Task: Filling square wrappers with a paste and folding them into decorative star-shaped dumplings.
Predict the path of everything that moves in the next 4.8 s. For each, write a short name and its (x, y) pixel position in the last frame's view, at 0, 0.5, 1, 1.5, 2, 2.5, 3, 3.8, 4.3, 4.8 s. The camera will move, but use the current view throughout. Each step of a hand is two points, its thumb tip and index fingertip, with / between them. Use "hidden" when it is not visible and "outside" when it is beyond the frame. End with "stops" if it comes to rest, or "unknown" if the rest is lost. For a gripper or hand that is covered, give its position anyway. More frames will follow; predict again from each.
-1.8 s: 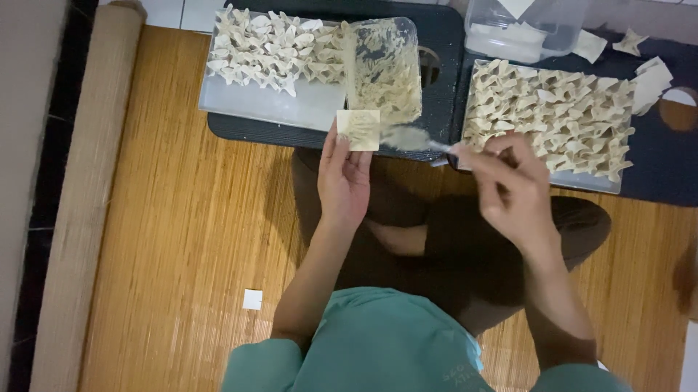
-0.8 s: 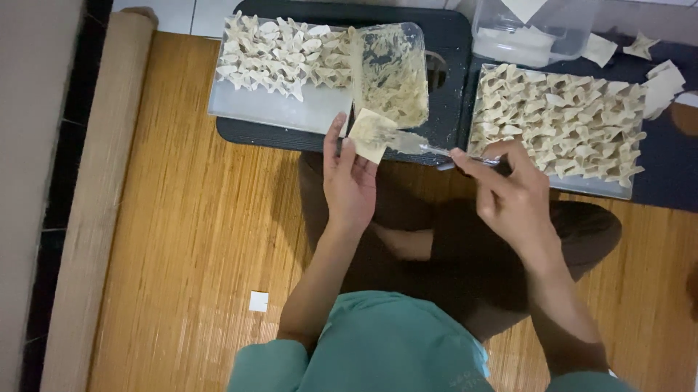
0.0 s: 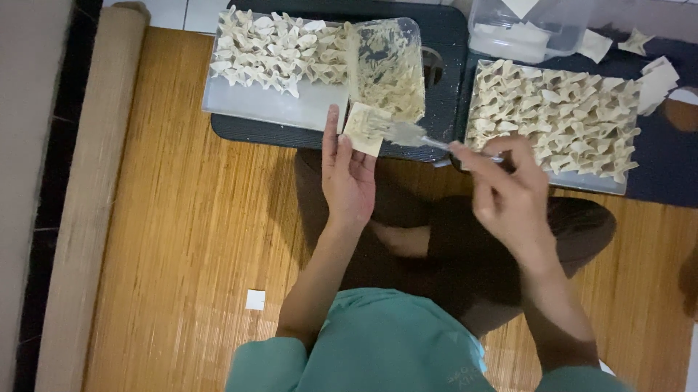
square dumpling wrapper: (366, 130) (357, 128) (360, 130) (361, 132) (373, 139) (384, 143) (393, 165) (399, 175) (415, 185) (426, 188)
metal fork: (434, 143) (434, 157) (443, 144) (437, 111) (428, 118) stops
left hand: (340, 135)/(330, 109) (332, 136)/(320, 112) (335, 137)/(320, 113) (336, 140)/(316, 116) (352, 148)/(323, 118) (387, 177)/(353, 125) (406, 190)/(371, 139) (406, 183)/(363, 145) (422, 186)/(411, 172) (425, 188)/(428, 177)
right hand: (484, 160)/(455, 148) (476, 169)/(449, 158) (488, 160)/(461, 150) (462, 137)/(444, 114) (403, 166)/(396, 150) (408, 159)/(406, 141) (417, 179)/(407, 153) (423, 174)/(415, 162) (430, 184)/(422, 175) (431, 203)/(427, 183)

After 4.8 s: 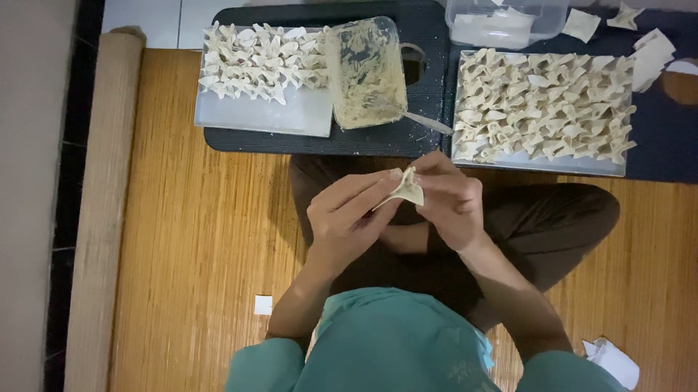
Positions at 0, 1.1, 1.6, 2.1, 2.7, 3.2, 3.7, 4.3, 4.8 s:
square dumpling wrapper: (406, 188) (415, 178) (417, 186) (410, 185) (407, 183) (409, 197) stops
left hand: (402, 189)/(401, 178) (404, 191)/(408, 171) (415, 206)/(413, 183) (405, 203)/(397, 189) (382, 199)/(358, 163) (400, 197)/(357, 172) (403, 203)/(360, 171) (405, 205)/(369, 173) (406, 207)/(362, 167)
right hand: (415, 202)/(409, 183) (422, 172)/(441, 137) (416, 175)/(422, 168) (423, 175)/(421, 169) (412, 188)/(423, 181) (417, 202)/(425, 199) (414, 198)/(430, 186) (408, 202)/(415, 197) (412, 196)/(415, 194)

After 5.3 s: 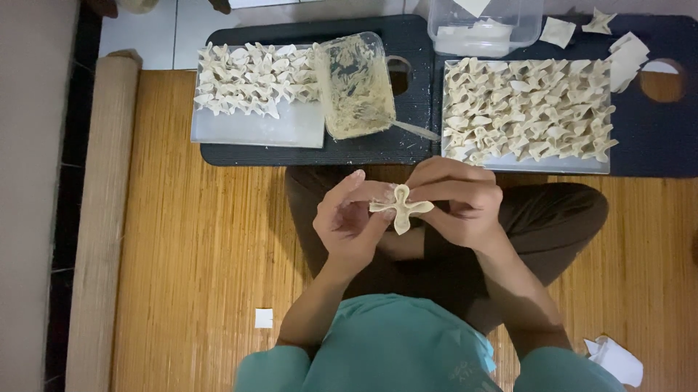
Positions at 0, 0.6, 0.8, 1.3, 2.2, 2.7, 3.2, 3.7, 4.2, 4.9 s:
square dumpling wrapper: (401, 208) (403, 198) (395, 191) (398, 185) (389, 181) (391, 185) (374, 181) (354, 167) (349, 157) (344, 152)
metal fork: (397, 123) (397, 123) (397, 123) (397, 123) (397, 123) (397, 123) (397, 123) (397, 123) (426, 95) (413, 155)
left hand: (396, 209)/(361, 172) (399, 207)/(364, 178) (403, 197)/(387, 191) (397, 199)/(367, 184) (381, 188)/(351, 181) (385, 195)/(352, 189) (380, 189)/(349, 164) (359, 173)/(333, 148) (353, 164)/(321, 140) (347, 163)/(315, 139)
right hand: (399, 205)/(405, 201) (407, 191)/(408, 181) (406, 182)/(412, 165) (405, 182)/(404, 172) (404, 187)/(404, 185) (409, 177)/(413, 184) (413, 173)/(403, 178) (415, 140)/(418, 123) (463, 117)/(438, 101) (483, 155)/(437, 154)

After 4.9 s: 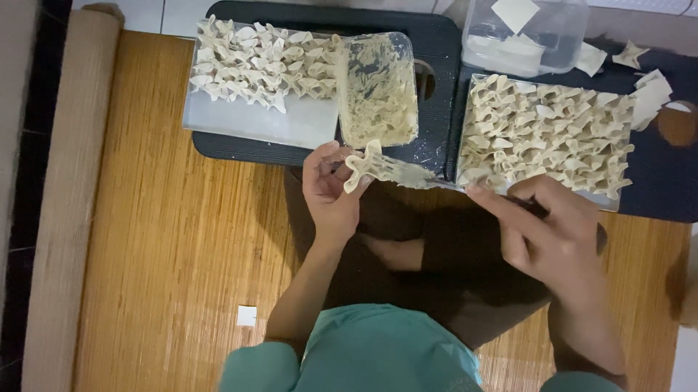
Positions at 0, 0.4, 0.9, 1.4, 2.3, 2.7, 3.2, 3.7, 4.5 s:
square dumpling wrapper: (365, 167) (368, 172) (367, 173) (365, 175) stops
metal fork: (447, 185) (454, 188) (477, 195) (466, 198) (457, 203) (455, 206) (461, 210) (465, 212) (467, 206)
left hand: (366, 178)/(335, 149) (371, 182)/(335, 153) (368, 182)/(333, 157) (369, 185)/(332, 160) stops
right hand: (522, 194)/(474, 189) (519, 193)/(478, 189) (549, 205)/(501, 201) (528, 209)/(490, 201) (528, 206)/(479, 208) (536, 214)/(480, 209) (529, 215)/(488, 210) (538, 213)/(487, 214) (538, 206)/(491, 207)

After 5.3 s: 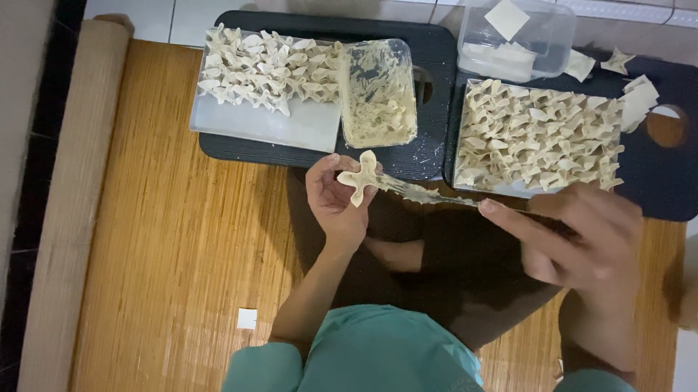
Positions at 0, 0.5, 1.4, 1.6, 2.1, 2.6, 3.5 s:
square dumpling wrapper: (362, 179) (359, 175) (401, 203) (403, 206) (429, 225) (415, 238) (411, 216)
metal fork: (460, 201) (456, 138) (425, 140) stops
left hand: (371, 187)/(336, 163) (367, 185)/(334, 160) (414, 209)/(386, 182) (414, 210)/(393, 181) (419, 246)/(397, 212) (411, 238)/(381, 218) (403, 220)/(376, 199)
right hand: (540, 215)/(483, 209) (498, 157)/(477, 142) (407, 218)/(412, 201) (408, 219)/(414, 204) (434, 220)/(432, 211) (412, 236)/(417, 231) (411, 212)/(413, 203)

